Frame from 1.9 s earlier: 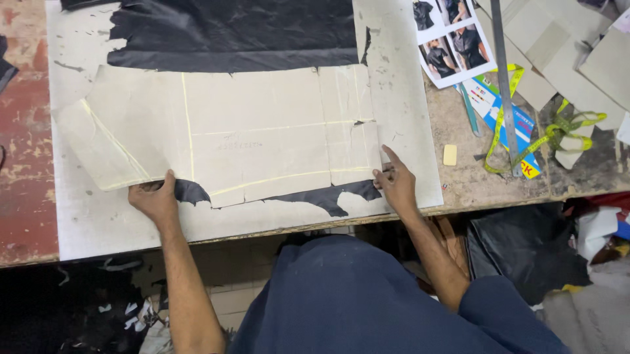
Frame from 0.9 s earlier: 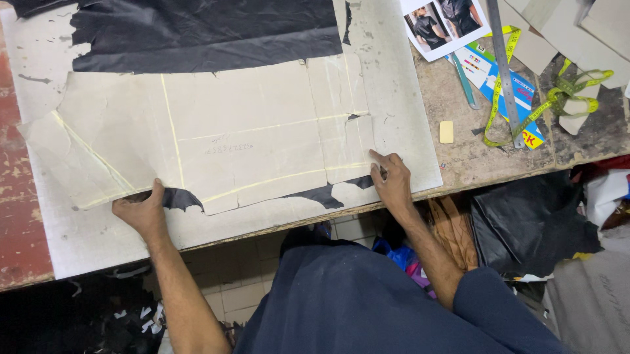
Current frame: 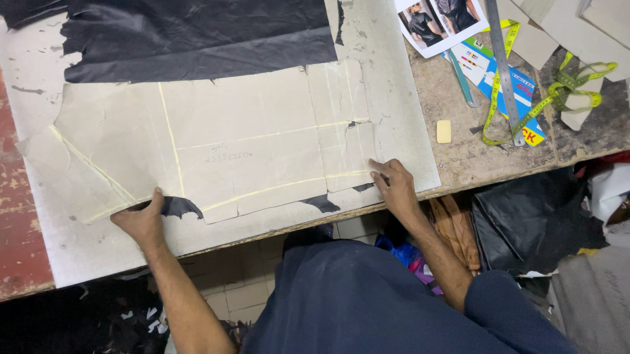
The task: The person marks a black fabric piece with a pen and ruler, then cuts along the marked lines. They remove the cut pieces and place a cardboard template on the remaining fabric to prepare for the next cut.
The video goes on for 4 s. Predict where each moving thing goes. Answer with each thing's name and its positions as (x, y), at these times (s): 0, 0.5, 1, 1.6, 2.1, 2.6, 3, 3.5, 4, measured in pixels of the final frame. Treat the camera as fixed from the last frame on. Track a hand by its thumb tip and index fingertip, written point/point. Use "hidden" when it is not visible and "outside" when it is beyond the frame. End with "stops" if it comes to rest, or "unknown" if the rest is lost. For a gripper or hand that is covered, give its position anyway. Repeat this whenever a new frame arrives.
cardboard garment template: (211, 145) (208, 146) (207, 144) (206, 146) (209, 140) (208, 141) (207, 135) (204, 133) (196, 128)
left hand: (160, 187)/(127, 181) (158, 188)/(113, 185) (160, 188)/(125, 180) (159, 184)/(134, 177) (158, 180)/(144, 179) (161, 180)/(150, 181) (155, 174)/(141, 174) (153, 171)/(138, 171) (144, 164)/(127, 164)
right hand: (372, 174)/(371, 160) (371, 172)/(368, 157) (370, 171)/(368, 156) (370, 166)/(367, 151) (373, 161)/(370, 147) (374, 157)/(372, 143) (369, 155)/(369, 140) (366, 153)/(365, 137) (361, 146)/(363, 130)

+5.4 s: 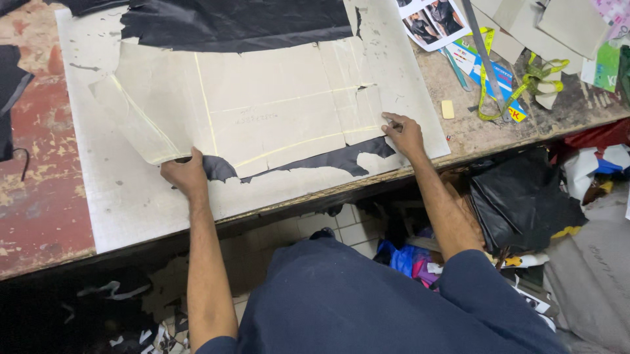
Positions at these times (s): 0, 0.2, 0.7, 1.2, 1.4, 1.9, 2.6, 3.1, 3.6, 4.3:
left hand: (195, 142)/(181, 139) (195, 143)/(179, 140) (195, 146)/(182, 144) (192, 154)/(177, 152) (189, 156)/(172, 154) (186, 159)/(163, 153) (191, 164)/(164, 159) (190, 163)/(159, 160) (193, 157)/(164, 151) (197, 146)/(178, 145)
right hand: (378, 124)/(380, 108) (378, 125)/(380, 109) (380, 130)/(380, 113) (374, 133)/(379, 125) (360, 140)/(359, 127) (377, 135)/(377, 115) (382, 140)/(382, 122) (380, 130)/(380, 111) stops

